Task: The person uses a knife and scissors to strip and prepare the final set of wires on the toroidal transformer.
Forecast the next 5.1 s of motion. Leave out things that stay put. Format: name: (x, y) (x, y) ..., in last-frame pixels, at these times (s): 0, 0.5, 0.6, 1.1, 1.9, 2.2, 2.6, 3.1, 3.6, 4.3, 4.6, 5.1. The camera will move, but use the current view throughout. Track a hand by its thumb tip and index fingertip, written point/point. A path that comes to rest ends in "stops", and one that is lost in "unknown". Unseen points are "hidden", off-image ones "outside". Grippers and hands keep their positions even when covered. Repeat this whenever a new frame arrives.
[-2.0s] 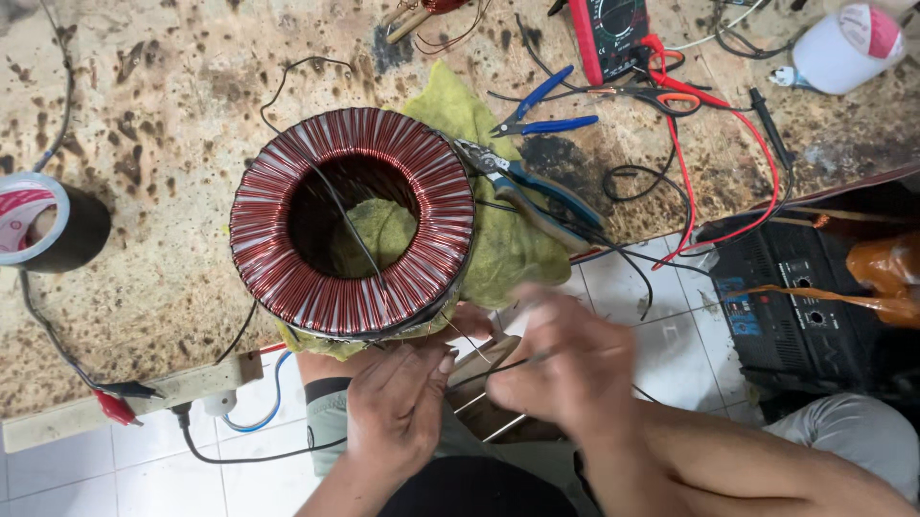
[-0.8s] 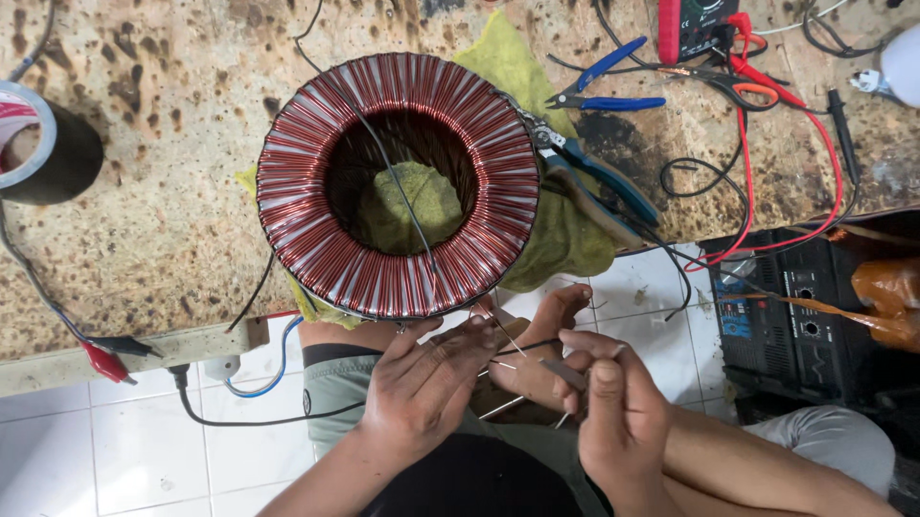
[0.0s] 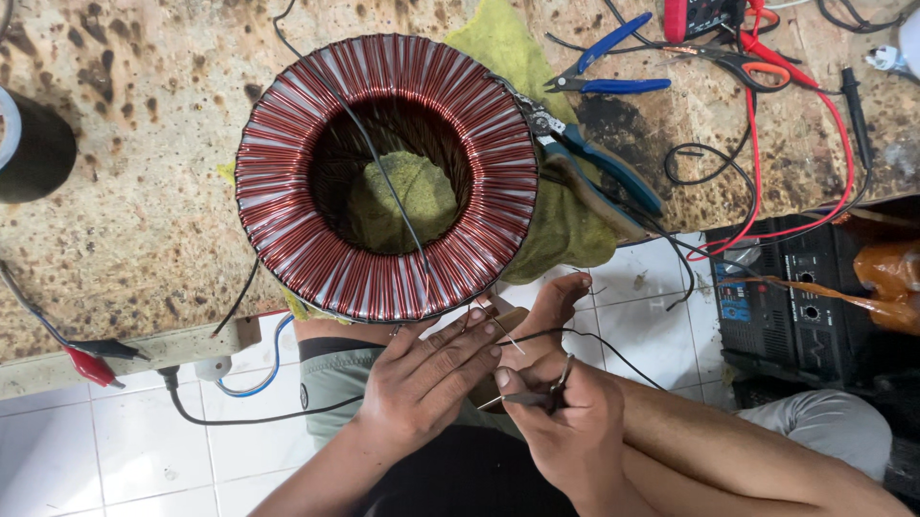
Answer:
large scissors with dark grey handles: (552, 399) (783, 395) (865, 310) (674, 117) (703, 142) stops
left hand: (474, 366)/(496, 353) (486, 398)/(509, 374) (474, 410)/(489, 391) (476, 331)/(303, 272) (485, 299)/(327, 331) (482, 308)/(322, 323) (481, 311)/(327, 322) (475, 314)/(327, 311) (501, 368)/(459, 349) (484, 342)/(479, 337) (483, 332)/(484, 336) (473, 327)/(462, 342)
right hand: (506, 378)/(523, 395) (711, 357)/(731, 367) (768, 280)/(802, 311) (659, 137)/(657, 53) (582, 326)/(570, 317) (501, 337)/(495, 317) (488, 365)/(477, 343) (490, 342)/(475, 306) (465, 339)/(468, 307) (461, 313)/(462, 294) (452, 301)/(453, 295) (484, 308)/(489, 299)

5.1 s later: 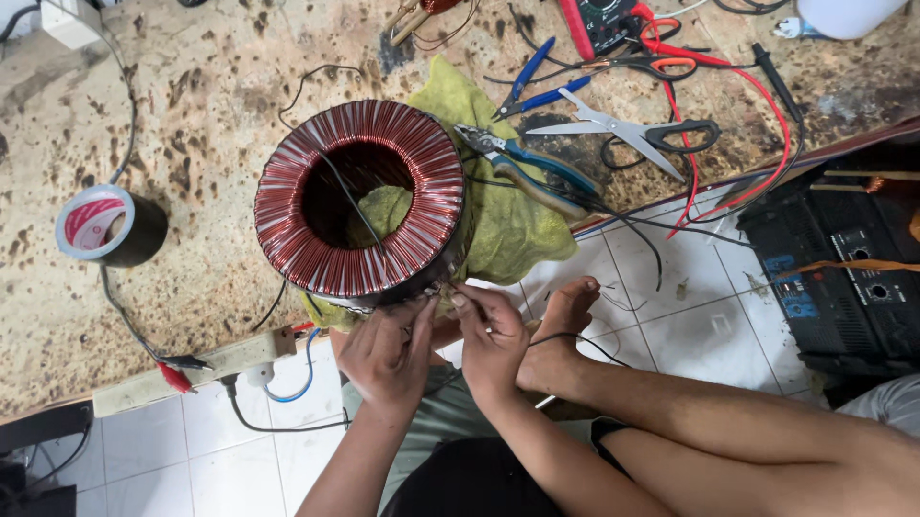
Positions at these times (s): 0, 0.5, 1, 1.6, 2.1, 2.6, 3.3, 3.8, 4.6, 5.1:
left hand: (432, 301)/(424, 314) (429, 345)/(404, 381) (274, 384)/(292, 378) (435, 409)/(449, 355) (412, 401)/(414, 362) (411, 397)/(404, 375) (477, 426)/(477, 399) (465, 436)/(465, 412) (407, 354)/(401, 344) (419, 361)/(431, 360)
right hand: (456, 295)/(460, 288) (434, 283)/(440, 276) outside (530, 349)/(541, 364) (467, 364)/(508, 361) (462, 364)/(494, 363) (615, 161)/(615, 183) (596, 63)/(571, 57) (552, 296)/(536, 284) (552, 290)/(535, 284)

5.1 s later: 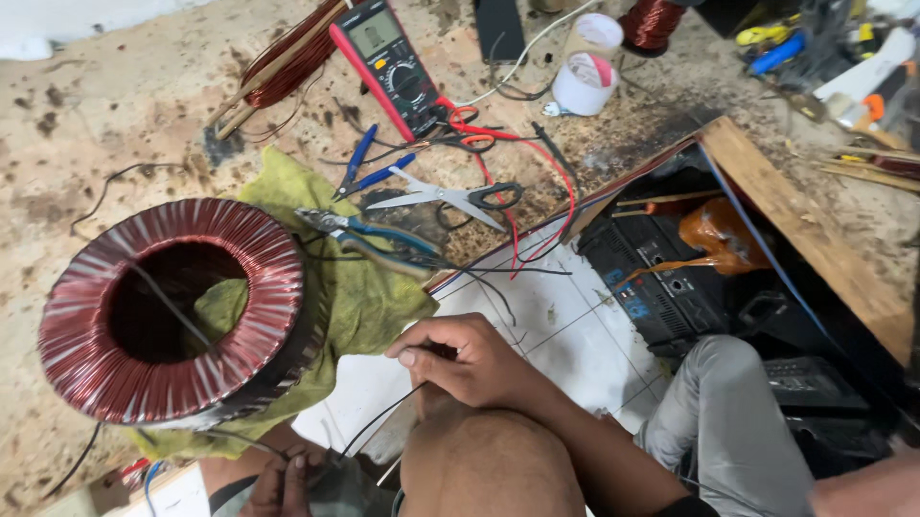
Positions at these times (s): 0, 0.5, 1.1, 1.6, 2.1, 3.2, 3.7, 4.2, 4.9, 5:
long kinked black wire: (115, 253) (115, 253) (115, 253) (115, 253) (115, 253) (115, 253) (123, 283) (158, 399) outside outside
short black wire: (377, 155) (377, 155) (377, 155) (391, 149) (509, 116) (304, 127) (376, 142) stops
left hand: (305, 452)/(319, 448) (318, 450)/(324, 440) (307, 475)/(287, 449) (316, 490)/(304, 467) (314, 489)/(304, 467) (268, 516)/(257, 487) outside/(220, 511) outside (308, 512)/outside (316, 497)/outside
right hand: (415, 348)/(400, 346) (567, 230)/(571, 215) (505, 285)/(507, 280) (453, 159)/(443, 140) (472, 55)/(473, 49) (271, 202)/(258, 185) (154, 354)/(126, 306) outside (289, 507)/(320, 488) (298, 494)/(330, 477)

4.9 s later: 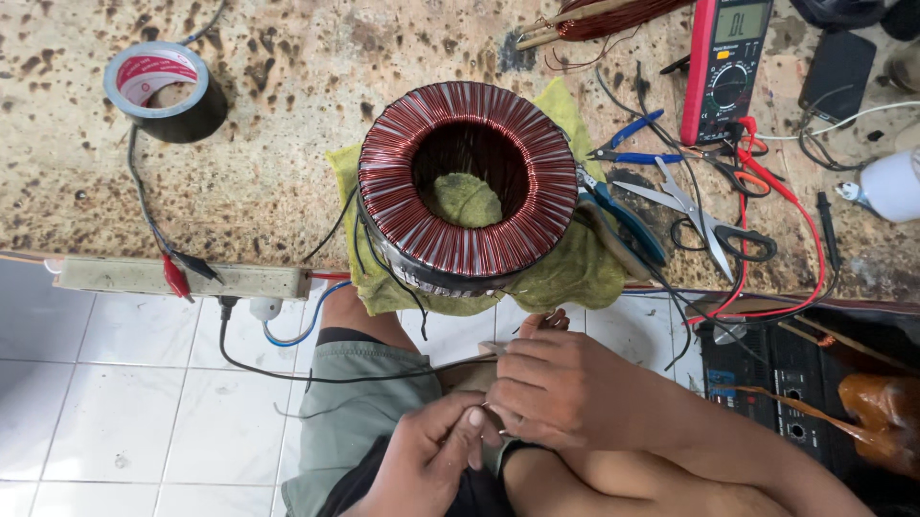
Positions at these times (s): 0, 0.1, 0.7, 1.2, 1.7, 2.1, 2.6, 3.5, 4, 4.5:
long kinked black wire: (381, 402) (381, 402) (374, 424) (366, 387) (362, 364) (369, 364) (372, 366) (381, 389) (383, 391) (363, 389)
left hand: (478, 413)/(493, 439) (486, 405)/(494, 441) (467, 389)/(494, 377) (474, 352)/(489, 339) (482, 327)/(489, 327) (491, 324)/(497, 331) (490, 319)/(501, 329) (507, 321)/(505, 325) stops
right hand: (492, 403)/(516, 404) (500, 397)/(526, 401) (556, 310)/(555, 296) (506, 310)/(508, 291) (503, 318)/(501, 311) (520, 318)/(505, 303) (511, 321)/(503, 306) (494, 333)/(517, 347) (490, 339)/(502, 338) (488, 335)/(502, 337)

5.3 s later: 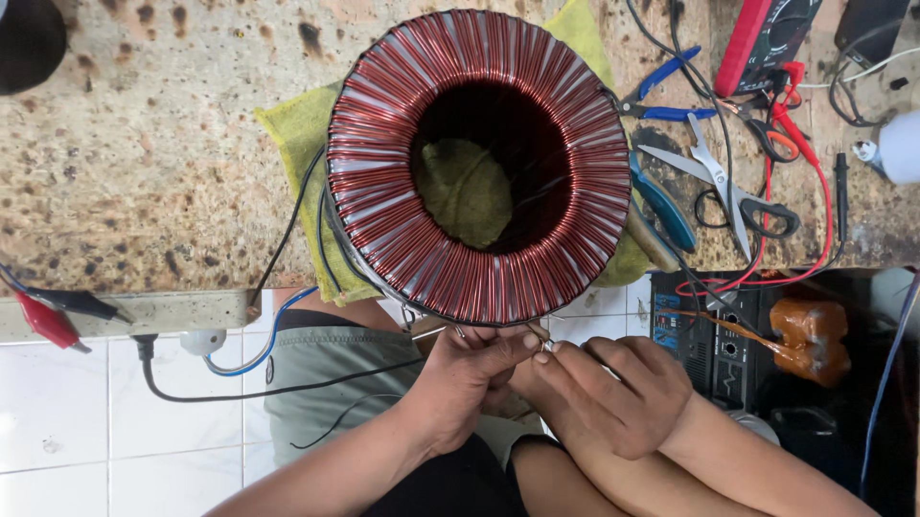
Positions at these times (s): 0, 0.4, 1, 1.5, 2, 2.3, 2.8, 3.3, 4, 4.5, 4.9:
teal-handled pliers: (650, 201) (650, 201) (650, 201) (650, 201) (650, 201) (650, 201) (650, 201) (696, 179) (604, 414) (583, 413) (566, 446)
long kinked black wire: (392, 396) (398, 396) (408, 405) (415, 405) (421, 409) (421, 413) (421, 419) (416, 409) (396, 360) (408, 374) (418, 386)
left hand: (537, 339)/(537, 350) (539, 339)/(546, 342) (537, 343)/(539, 351) (544, 345)/(547, 347) (543, 343)/(547, 349) (544, 343)/(547, 347) (542, 348)/(548, 345) (539, 348)/(546, 348) (538, 348)/(518, 375) (528, 347)/(474, 388) (535, 349)/(537, 365)
right hand: (555, 384)/(543, 361) (553, 340)/(553, 347) (557, 369)/(563, 356) (581, 352)/(573, 368) (570, 365)/(573, 357) (604, 350)/(611, 363) (671, 298)/(653, 296) (710, 214)/(709, 168) (626, 467)/(614, 378) (583, 443)/(593, 375) (584, 482)/(526, 459)

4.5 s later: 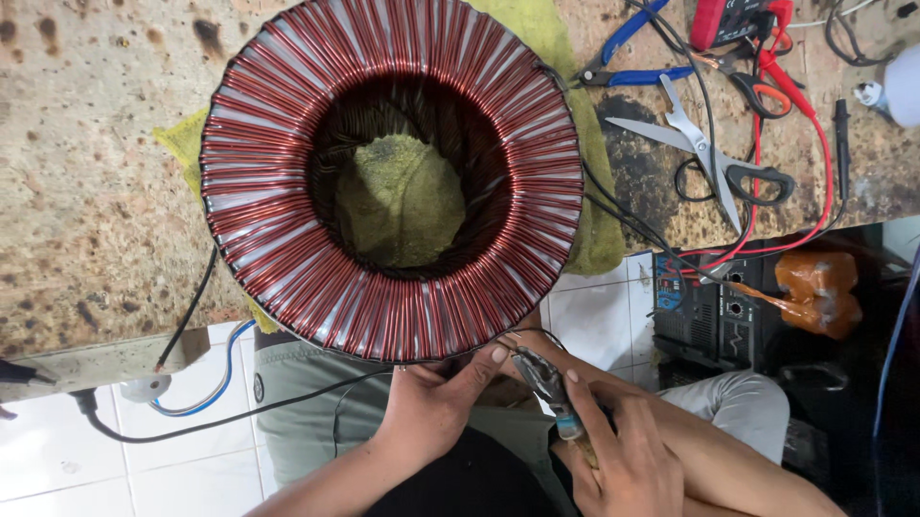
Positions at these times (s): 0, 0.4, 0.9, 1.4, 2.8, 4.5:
teal-handled pliers: (563, 412) (541, 457) (534, 424) (524, 435) (535, 442) (621, 435)
long kinked black wire: (365, 396) (375, 409) (389, 427) (397, 436) (389, 438) (387, 467)
left hand: (497, 352)/(440, 402) (499, 359)/(503, 375) (503, 358)/(508, 360) (507, 363)/(513, 373) (508, 369)/(522, 371) (516, 398)/(534, 392)
right hand: (566, 443)/(571, 373) (557, 498)/(501, 471) (532, 449)/(550, 388) (531, 470)/(506, 433) (529, 477)/(519, 418) (661, 455)/(633, 398)

